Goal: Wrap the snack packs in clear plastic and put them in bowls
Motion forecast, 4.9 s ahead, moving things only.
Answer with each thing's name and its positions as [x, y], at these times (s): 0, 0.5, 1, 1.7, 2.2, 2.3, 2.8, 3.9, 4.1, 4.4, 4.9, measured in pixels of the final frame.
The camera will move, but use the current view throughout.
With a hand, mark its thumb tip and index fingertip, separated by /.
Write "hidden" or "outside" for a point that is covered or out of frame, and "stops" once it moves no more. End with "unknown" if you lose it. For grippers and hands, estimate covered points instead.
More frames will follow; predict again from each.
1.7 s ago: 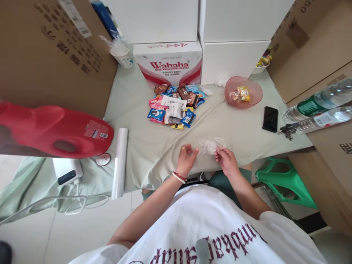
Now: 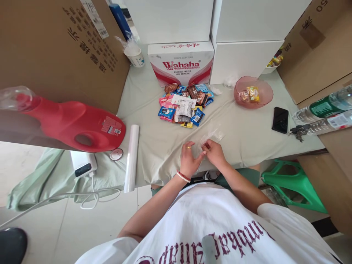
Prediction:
clear plastic wrap sheet: [208, 139] [206, 139] [196, 146] [201, 151] [198, 151] [197, 151] [209, 152] [205, 150] stops
white printed snack pack: [186, 108] [186, 108] [186, 108] [186, 108] [186, 108] [186, 108] [186, 108] [184, 110] [194, 109] [203, 149] [204, 149]
left hand: [204, 154]/[197, 146] [200, 147]/[199, 149] [175, 137]/[175, 141] [194, 149]/[192, 140] [196, 153]/[190, 139] [197, 153]/[190, 139] [199, 157]/[193, 141] unknown
right hand: [202, 145]/[203, 147] [202, 149]/[203, 150] [213, 143]/[215, 145] [220, 150]/[221, 153] [210, 151]/[213, 150] [210, 151]/[212, 151] [237, 142]/[237, 144] [185, 110]/[177, 106] [193, 119]/[190, 105] [206, 153]/[199, 140] [206, 156]/[202, 140]

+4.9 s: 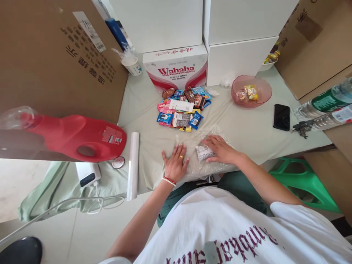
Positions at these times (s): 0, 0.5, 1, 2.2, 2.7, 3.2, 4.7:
clear plastic wrap sheet: [206, 154] [208, 154] [205, 148] [204, 145] [207, 150] stops
left hand: [188, 158]/[185, 146] [192, 177]/[194, 166] [185, 160]/[189, 150] [180, 140]/[182, 146] [197, 154]/[201, 148] [198, 153]/[201, 149] [203, 158]/[210, 151]
right hand: [207, 159]/[201, 143] [225, 165]/[220, 163] [219, 141]/[217, 143] [202, 149]/[201, 146] [203, 141]/[202, 144] [202, 140]/[199, 140] [215, 149]/[218, 151]

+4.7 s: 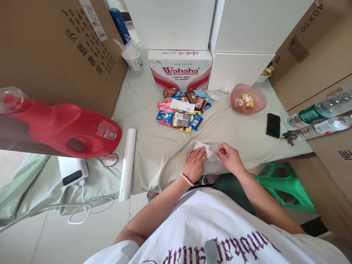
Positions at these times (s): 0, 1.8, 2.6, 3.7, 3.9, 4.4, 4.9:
clear plastic wrap sheet: [205, 150] [251, 105] stops
white printed snack pack: [204, 150] [252, 105] stops
second clear plastic wrap sheet: [214, 96] [214, 94] [216, 110] [226, 116] [220, 136] [222, 157] [215, 164]
left hand: [201, 159]/[208, 152] [176, 167]/[179, 160] [179, 169]/[182, 164] [177, 167]/[180, 165] [190, 164]/[189, 156] [210, 154]/[205, 150] [209, 160]/[205, 159]
right hand: [215, 150]/[217, 152] [225, 94]/[224, 92] [228, 113]/[228, 113] [231, 120]/[231, 120] [224, 138]/[225, 137] [225, 153]/[222, 154] [219, 158]/[218, 157]

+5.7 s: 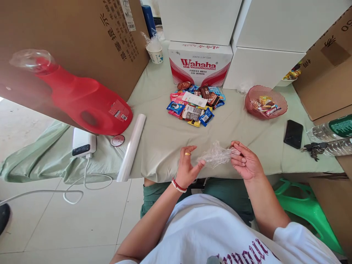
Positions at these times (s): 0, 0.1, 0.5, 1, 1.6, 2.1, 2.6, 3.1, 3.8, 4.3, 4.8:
second clear plastic wrap sheet: [216, 155] [214, 156] [204, 153] [202, 156] [201, 154] [211, 153] [208, 152] [211, 157] stops
white and grey snack pack: [191, 113] [191, 113] [191, 113] [191, 113] [191, 113] [191, 113] [191, 113] [191, 113] [190, 113] [201, 144] [202, 151]
left hand: [207, 160]/[199, 151] [212, 166]/[204, 152] [198, 150]/[198, 152] [181, 140]/[180, 145] [175, 151]/[172, 152] [197, 160]/[193, 143] [194, 157]/[191, 143] [197, 166]/[194, 146] [191, 165]/[187, 142] stops
right hand: [234, 145]/[233, 144] [231, 145]/[230, 144] [222, 149]/[221, 151] [222, 147]/[222, 149] [229, 143]/[230, 147] [238, 142]/[238, 144] [231, 161]/[231, 156] [226, 148]/[224, 141] [190, 120]/[191, 105] [200, 153]/[197, 139] [209, 120]/[202, 110]

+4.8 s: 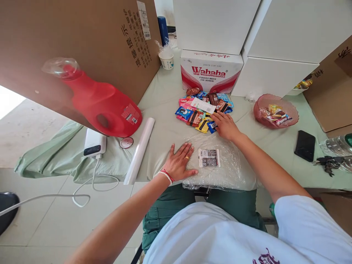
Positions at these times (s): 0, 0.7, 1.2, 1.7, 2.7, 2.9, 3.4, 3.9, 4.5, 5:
blue snack pack: [213, 126] [247, 137] [219, 120] [222, 124] stops
blue cookie pack: [184, 113] [184, 113] [184, 113] [184, 113] [247, 123] [234, 133] stops
long white snack pack: [203, 106] [203, 106] [203, 106] [203, 106] [203, 106] [203, 106] [221, 94] [226, 105] stops
mint green snack pack: hidden hidden hidden hidden hidden hidden [204, 108] [202, 108] [222, 98] [209, 101]
right hand: [216, 127]/[210, 116] [246, 132]/[245, 137] [217, 118]/[216, 119] [219, 119]/[221, 117] [247, 123]/[246, 123] [227, 120]/[229, 112] [224, 99]/[224, 99] [207, 110]/[206, 97] [224, 98]/[230, 93] [207, 119]/[201, 114]

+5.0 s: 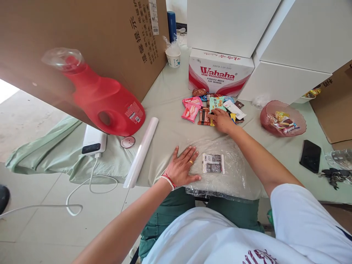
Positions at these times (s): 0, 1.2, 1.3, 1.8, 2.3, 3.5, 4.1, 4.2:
second clear plastic wrap sheet: [222, 169] [222, 169] [222, 169] [222, 169] [222, 169] [213, 156] [214, 163] [207, 159]
red snack pack: hidden [228, 99] [224, 124] [217, 162] [214, 166] [214, 163] [215, 163] [210, 164]
left hand: [202, 178]/[199, 152] [201, 178]/[201, 154] [201, 178]/[201, 154] [202, 178]/[201, 154] [201, 178]/[201, 153] [181, 156]/[177, 153] [209, 172]/[217, 164] [208, 173]/[215, 167]
right hand: [213, 122]/[207, 117] [232, 96]/[231, 95] [227, 120]/[228, 117] [214, 169]/[212, 155] [214, 174]/[210, 158] [236, 150]/[231, 144] [216, 154]/[213, 154] [216, 166]/[209, 161]

